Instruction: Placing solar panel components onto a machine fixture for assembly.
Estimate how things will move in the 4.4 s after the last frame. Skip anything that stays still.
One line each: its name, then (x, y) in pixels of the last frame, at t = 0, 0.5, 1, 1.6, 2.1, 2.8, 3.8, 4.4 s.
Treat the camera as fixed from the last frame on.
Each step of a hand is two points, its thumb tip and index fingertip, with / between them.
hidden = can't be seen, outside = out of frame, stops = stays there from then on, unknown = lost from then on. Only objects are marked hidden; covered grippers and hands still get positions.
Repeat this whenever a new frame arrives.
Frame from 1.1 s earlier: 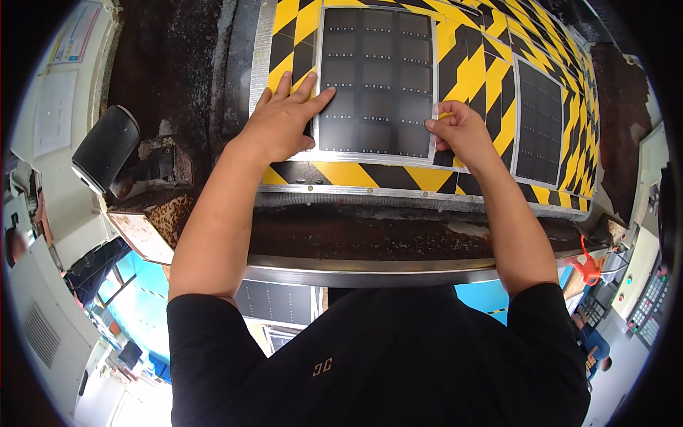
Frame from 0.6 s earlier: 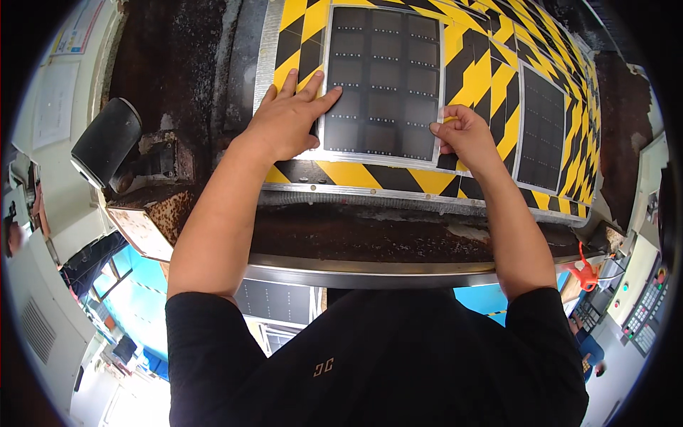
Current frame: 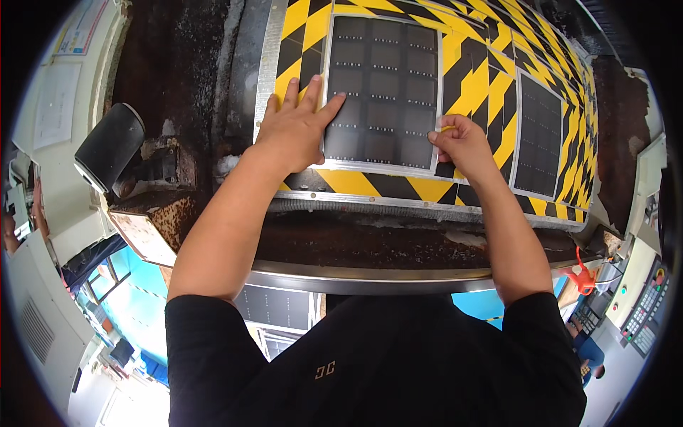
right hand: (430, 135)/(436, 127) (430, 136)/(437, 129) (429, 137)/(438, 129) (434, 137)/(446, 124) (423, 142)/(440, 104) (424, 145)/(441, 105) (570, 163)/(559, 153) (550, 163)/(549, 159)

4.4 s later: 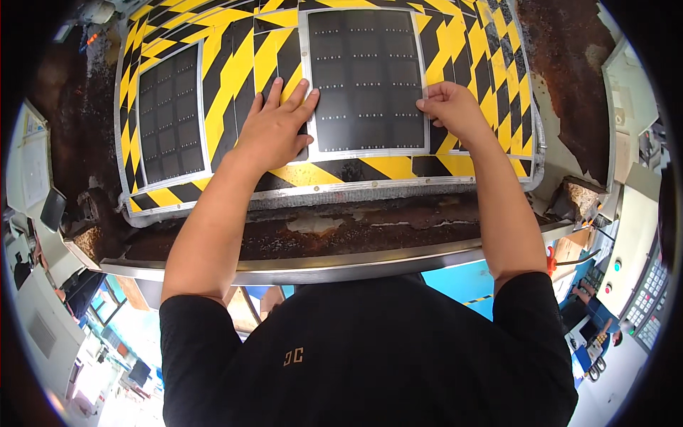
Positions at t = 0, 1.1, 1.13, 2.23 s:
left hand: (304, 137)/(316, 93) (312, 148)/(318, 91) stops

